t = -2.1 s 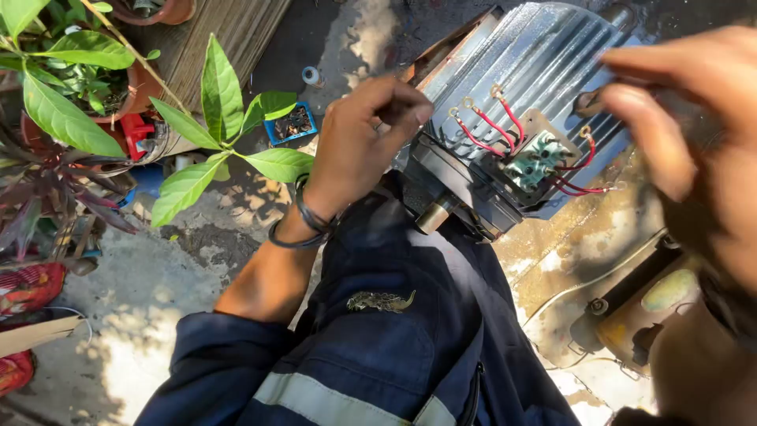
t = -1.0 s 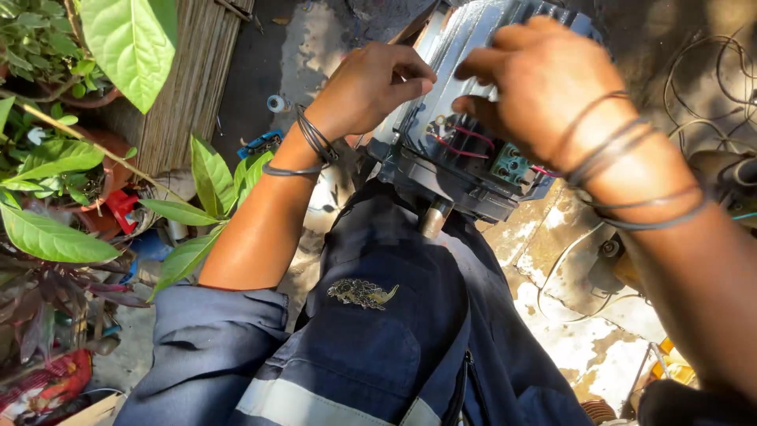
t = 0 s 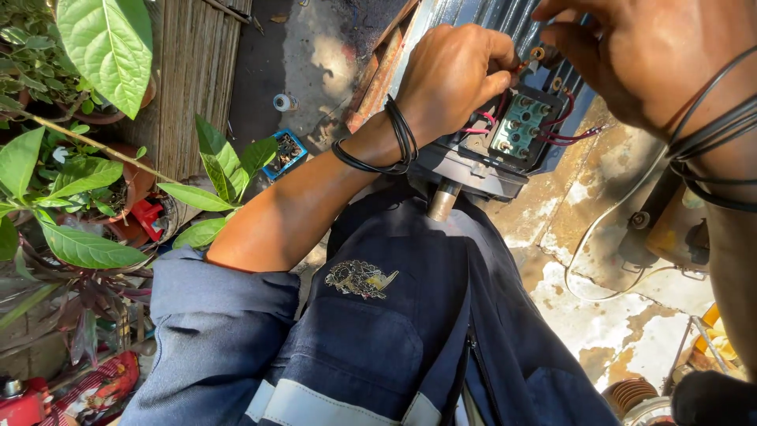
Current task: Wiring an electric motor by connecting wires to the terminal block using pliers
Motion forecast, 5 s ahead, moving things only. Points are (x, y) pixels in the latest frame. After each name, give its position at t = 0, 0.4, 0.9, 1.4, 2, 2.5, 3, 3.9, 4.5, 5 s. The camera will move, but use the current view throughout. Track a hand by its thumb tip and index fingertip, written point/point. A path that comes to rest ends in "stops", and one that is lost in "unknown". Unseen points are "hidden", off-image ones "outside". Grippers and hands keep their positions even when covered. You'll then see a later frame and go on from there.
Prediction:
red wire with ring terminal: (522, 66) (520, 78) (520, 97) (516, 100) (472, 74) (482, 75) hidden hidden (452, 94) (452, 94)
left hand: (509, 80)/(509, 73) (507, 87)/(509, 76) (505, 96)/(511, 84) (497, 98)/(498, 89) (470, 83)/(459, 79) (478, 79)/(469, 71) unknown
right hand: (558, 41)/(553, 23) (556, 63)/(554, 55) (544, 110)/(551, 91) (539, 109)/(550, 87) (539, 101)/(551, 84) (587, 110)/(603, 80) (500, 215)/(526, 184) (602, 288)/(597, 277) (593, 253)/(590, 255) (605, 204)/(616, 220)

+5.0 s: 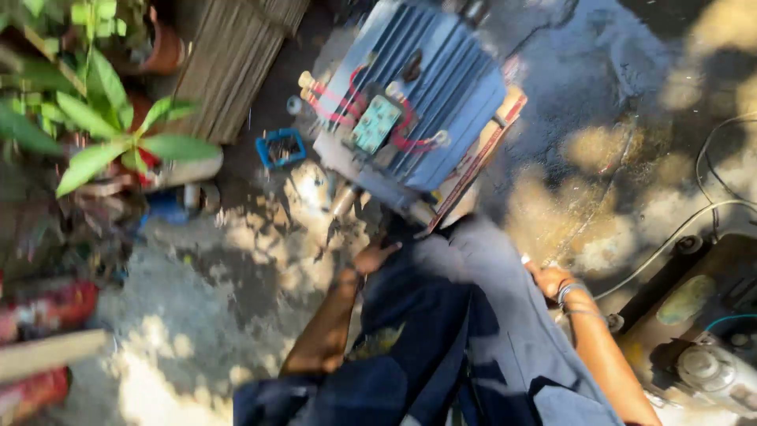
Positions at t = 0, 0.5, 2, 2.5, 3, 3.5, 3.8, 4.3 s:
pliers with black and orange handles: hidden hidden outside outside outside outside (222, 24) (288, 107)
left hand: (403, 241)/(388, 235) (425, 270)/(417, 278) (556, 130)/(558, 140) (543, 104)/(548, 111) (528, 229)/(527, 224) (532, 180)/(522, 186) (446, 100)/(447, 111) (370, 53)/(422, 113)
right hand: (522, 261)/(539, 286) (622, 174)/(642, 162) outside outside outside outside outside/(172, 52) (207, 115)/(232, 152)

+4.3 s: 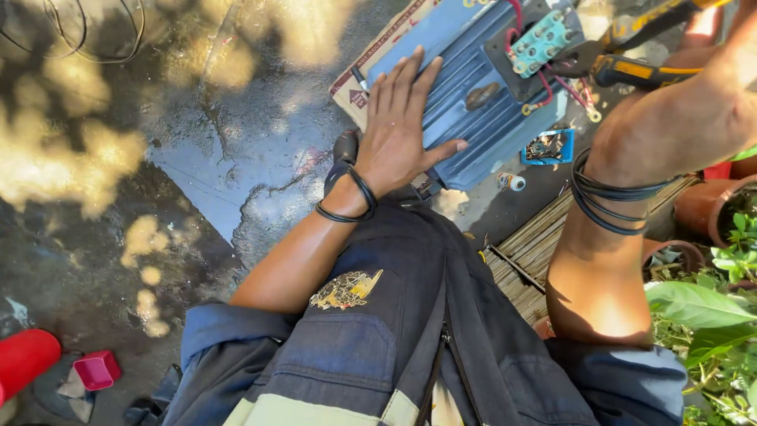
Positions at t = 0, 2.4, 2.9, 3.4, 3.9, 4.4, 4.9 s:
pliers with black and orange handles: (621, 53) (687, 82) (649, 51) (684, 42) (537, 188) (449, 132) (454, 139)
left hand: (466, 145)/(435, 62) (460, 147)/(429, 59) (463, 144)/(431, 59) (461, 143)/(433, 57) (470, 201)/(485, 140) (407, 103)/(433, 72) (384, 70)/(386, 39)
right hand: outside (751, 109)/(734, 105) (731, 27)/(696, 26) (704, 44)/(702, 37) (705, 188)/(665, 164) (523, 172)/(520, 183) (535, 66)/(559, 74)

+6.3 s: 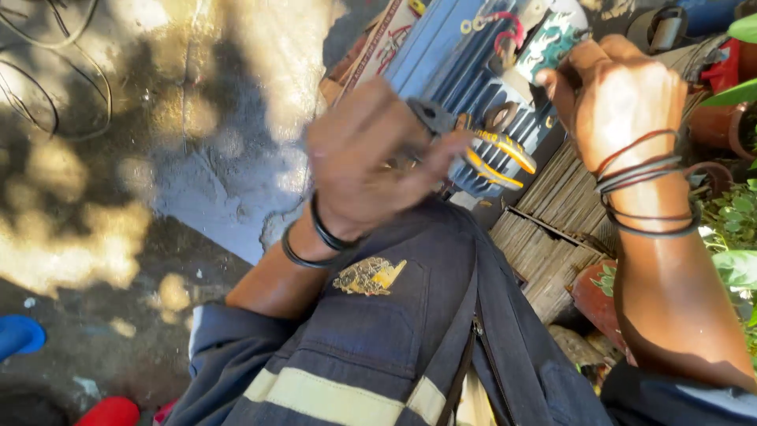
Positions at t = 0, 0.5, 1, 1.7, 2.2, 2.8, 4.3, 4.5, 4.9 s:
red wire with ring terminal: hidden hidden (556, 99) (572, 88) (578, 68) (586, 66) (589, 56) stops
left hand: (466, 130)/(411, 149) (457, 110)/(443, 99) (557, 80)/(570, 59) (573, 84)/(576, 68) (576, 77)/(581, 60) (596, 60)/(595, 52) unknown
right hand: (553, 63)/(578, 58) (559, 69)/(572, 55) (586, 110)/(580, 92) (600, 103)/(607, 97) (603, 97)/(611, 89) (630, 85)/(634, 80) (632, 69)/(638, 60) stops

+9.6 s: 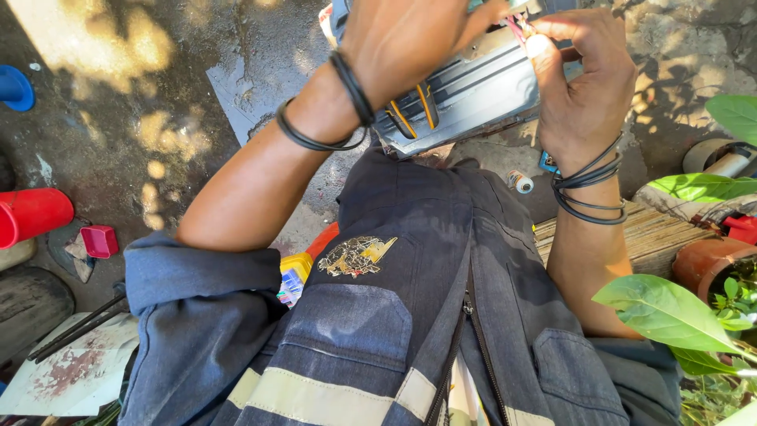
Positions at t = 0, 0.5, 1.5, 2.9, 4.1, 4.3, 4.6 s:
red wire with ring terminal: (518, 30) (514, 24) (496, 29) hidden hidden hidden hidden
right hand: (532, 38)/(535, 29) (519, 40)/(528, 29) (491, 68)/(495, 36) (511, 35)/(512, 19) (483, 42)/(495, 42) stops

